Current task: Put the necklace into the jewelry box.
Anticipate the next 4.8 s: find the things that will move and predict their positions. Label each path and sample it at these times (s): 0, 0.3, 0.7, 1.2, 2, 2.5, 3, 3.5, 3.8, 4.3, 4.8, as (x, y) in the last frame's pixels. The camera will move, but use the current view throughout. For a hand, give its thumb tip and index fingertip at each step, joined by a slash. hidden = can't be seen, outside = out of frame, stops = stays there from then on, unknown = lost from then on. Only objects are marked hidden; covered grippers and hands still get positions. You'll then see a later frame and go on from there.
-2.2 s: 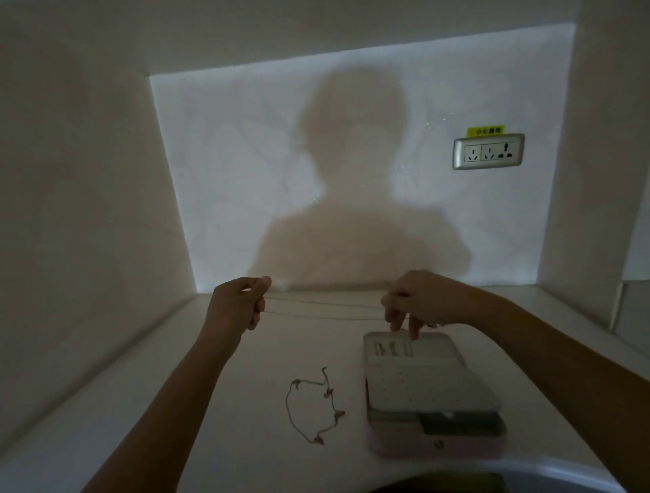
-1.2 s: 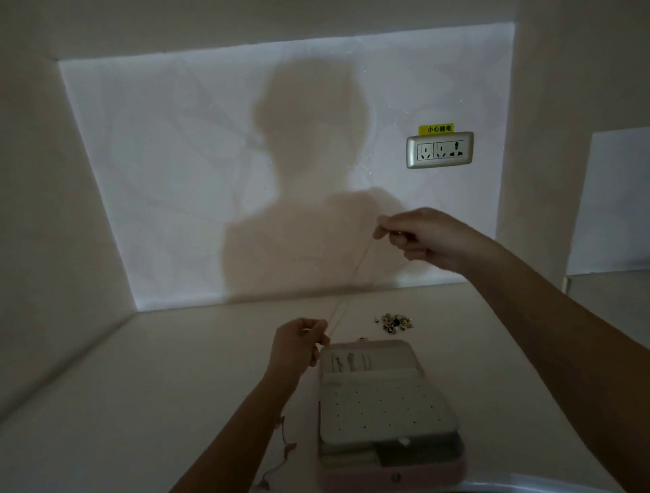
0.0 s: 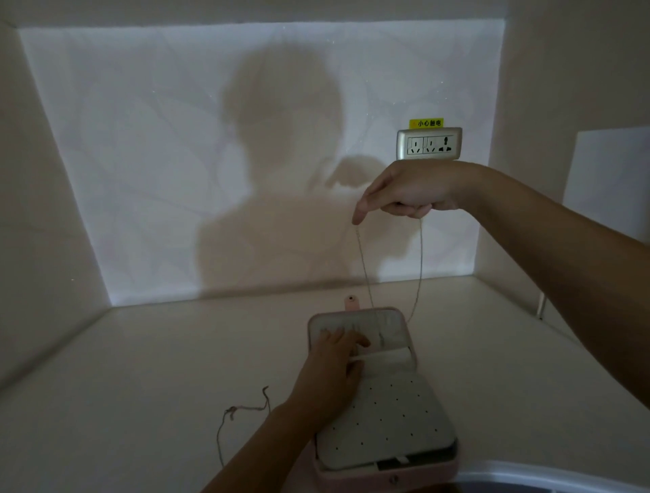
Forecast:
thin chain necklace: (391, 274) (383, 285) (386, 292) (383, 309) (374, 329) (372, 331) (372, 335) (371, 350) (371, 360) stops
chain necklace with charms: (240, 415) (240, 415) (240, 415) (240, 415) (240, 415) (240, 415) (240, 415) (240, 415) (240, 415) (251, 441) (265, 436)
left hand: (361, 354)/(371, 340) (362, 354)/(364, 351) (364, 354)/(363, 351) (366, 356)/(363, 355) (364, 355)/(361, 354) (363, 354)/(361, 352) (364, 354)/(362, 354) (359, 347)/(361, 344) (302, 352)/(303, 346) (237, 416)/(238, 407) (262, 363)/(266, 374)
right hand: (360, 208)/(356, 223) (361, 214)/(362, 228) (368, 216)/(364, 233) (368, 258)/(358, 265) (367, 307)/(366, 304) (371, 306)/(371, 306) (368, 313)/(366, 309) (365, 334)/(363, 328) (350, 368)/(348, 366) (352, 370)/(351, 371) (308, 370)/(299, 349)

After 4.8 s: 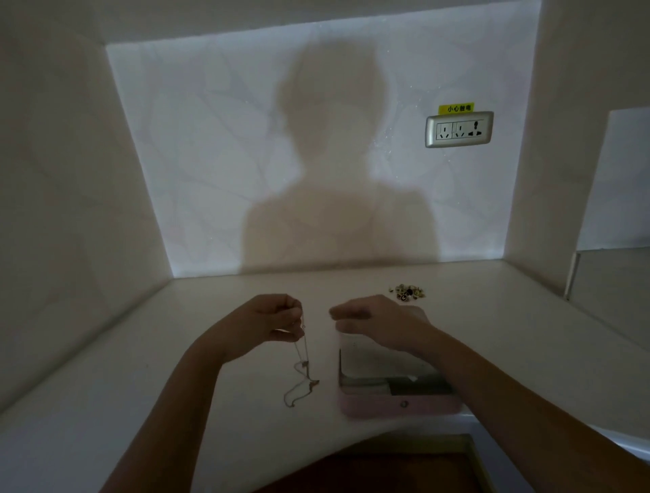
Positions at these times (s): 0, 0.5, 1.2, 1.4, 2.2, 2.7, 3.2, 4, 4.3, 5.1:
chain necklace with charms: (302, 366) (289, 362) (340, 336) (370, 319) (425, 268) (422, 253) (407, 246) (416, 256) (412, 260) (414, 282)
left hand: (299, 313)/(303, 321) (293, 288)/(303, 295) (343, 216)/(343, 229) (360, 201)/(353, 220) (401, 321)/(394, 329) (402, 316)/(396, 313) (403, 313)/(398, 309) stops
right hand: (336, 321)/(329, 306) (329, 280)/(316, 298) (355, 216)/(336, 237) (370, 199)/(355, 219) (409, 200)/(405, 206) (405, 170)/(403, 181) (394, 164)/(394, 173) (400, 187)/(398, 191) (410, 200)/(405, 198) (412, 245)/(407, 245)

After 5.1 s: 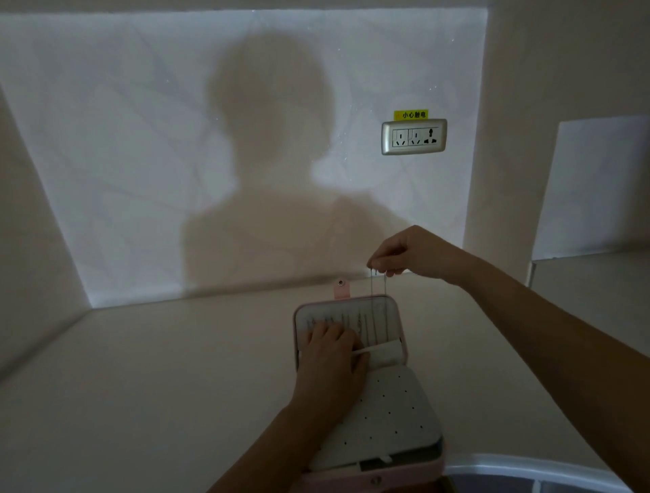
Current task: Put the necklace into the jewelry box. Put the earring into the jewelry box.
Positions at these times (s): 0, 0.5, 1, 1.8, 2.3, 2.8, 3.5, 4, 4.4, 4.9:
chain necklace with charms: (379, 308) (381, 323) (381, 324) (378, 348) (378, 348) hidden hidden hidden hidden hidden
pink jewelry box: (368, 405) (368, 405) (368, 404) (368, 415) (365, 419) (364, 411) (287, 380) (291, 371) (306, 383) (330, 403)
pile of earrings: (371, 312) (371, 312) (371, 312) (371, 312) (371, 312) (371, 312) (371, 312) (357, 309) (382, 348) (420, 373)
left hand: (368, 343)/(362, 337) (370, 343)/(362, 337) (369, 344)/(361, 339) (340, 355)/(316, 324) (300, 360)/(297, 347) (312, 327)/(322, 343) (244, 326)/(245, 339) (237, 326)/(244, 326) (251, 334)/(261, 345) (260, 350)/(257, 365)
right hand: (375, 265)/(370, 265) (373, 299)/(374, 300) (376, 303)/(377, 301) (381, 397)/(367, 350) (391, 382)/(380, 367) (375, 352)/(382, 320) (350, 325)/(375, 288) (348, 311)/(351, 312) (367, 349)/(369, 352) (393, 372)/(388, 370)

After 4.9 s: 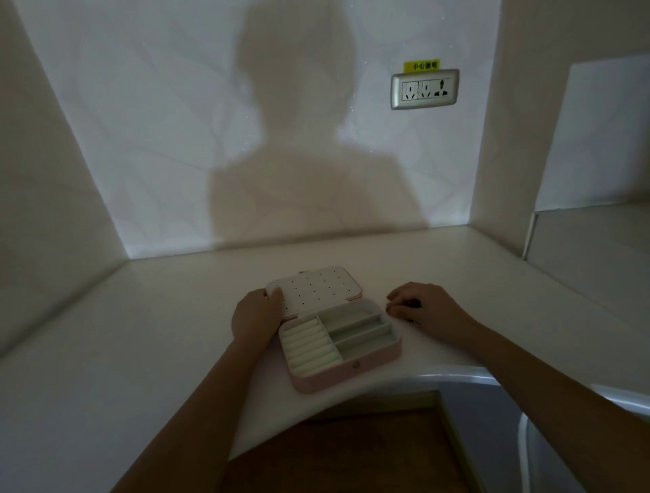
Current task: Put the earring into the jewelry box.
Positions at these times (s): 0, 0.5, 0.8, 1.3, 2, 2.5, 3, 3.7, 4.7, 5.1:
small dark stud earring: hidden (375, 269) (341, 282) (325, 275) (294, 317) (300, 326) (294, 326) (288, 326) hidden hidden
left hand: (273, 287)/(271, 301) (329, 279)/(333, 274) (337, 283)/(339, 282) (323, 274)/(330, 277) (295, 318)/(294, 315) (301, 321)/(299, 318) (298, 321)/(295, 316) (290, 324)/(289, 324) (349, 282)/(352, 276) (353, 288)/(355, 278)
right hand: (390, 308)/(385, 306) (377, 265)/(367, 266) (345, 276)/(339, 279) (327, 276)/(325, 273) (311, 310)/(309, 309) (313, 311)/(310, 310) (313, 311)/(309, 310) (398, 296)/(386, 291) (363, 277)/(362, 277) (355, 283)/(357, 282)

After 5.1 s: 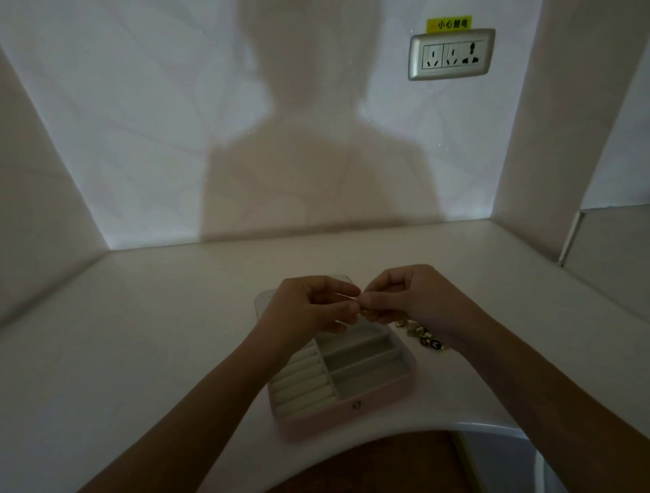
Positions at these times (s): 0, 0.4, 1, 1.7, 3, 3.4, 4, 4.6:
gold hoop earring: (360, 303) (352, 331) (352, 334) stops
round black and silver earring: (436, 345) (436, 345) (435, 344) (381, 315) (306, 343) (307, 343) hidden hidden
black flower earring: (432, 328) (432, 328) (432, 328) (432, 328) (432, 328) (432, 328) (433, 326) (418, 317)
left hand: (356, 307)/(359, 293) (354, 322)/(359, 316) (361, 338)/(356, 336) (359, 324)/(361, 321) (311, 333)/(313, 333) (312, 336)/(303, 330) (359, 321)/(360, 315) (361, 317)/(363, 317)
right hand: (359, 301)/(361, 299) (411, 296)/(406, 296) (434, 351)/(427, 339) (384, 313)/(373, 311) (347, 326)/(340, 326) (348, 329)/(341, 328) (429, 330)/(429, 322) (411, 317)/(412, 313)

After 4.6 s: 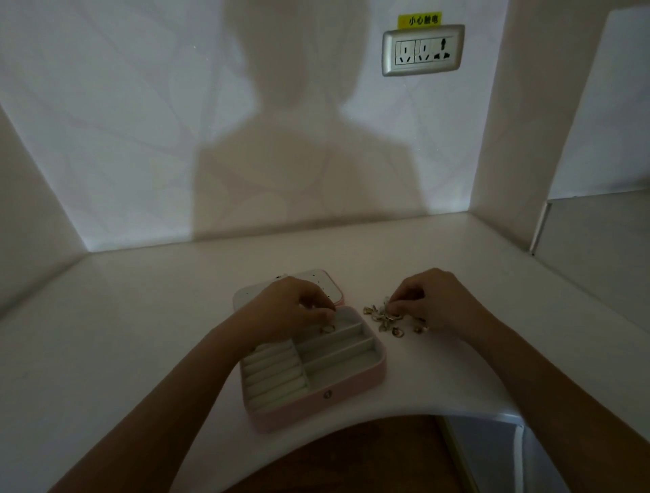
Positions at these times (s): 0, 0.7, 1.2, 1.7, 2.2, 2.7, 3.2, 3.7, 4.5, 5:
black flower earring: (392, 308) (326, 291) (280, 343) (284, 349) (285, 348) (285, 347) (285, 347) (285, 347) (285, 347) hidden
small pale gold earring: hidden hidden hidden hidden hidden hidden (405, 299) (395, 287) (284, 293) (290, 358)
left hand: (336, 310)/(338, 309) (326, 286)/(326, 284) (285, 332)/(285, 334) (288, 340)/(292, 343) (290, 339)/(286, 340) (285, 306)/(285, 310) (312, 303)/(325, 308) (309, 303)/(322, 307) (277, 302)/(283, 293) (291, 355)/(289, 347)
right hand: (385, 308)/(387, 305) (330, 293)/(327, 283) (311, 309)/(307, 311) (311, 311)/(306, 313) (309, 313)/(305, 314) (355, 286)/(339, 287) (408, 310)/(399, 297) (396, 286)/(393, 287) (289, 294)/(288, 293) (299, 298)/(298, 299)

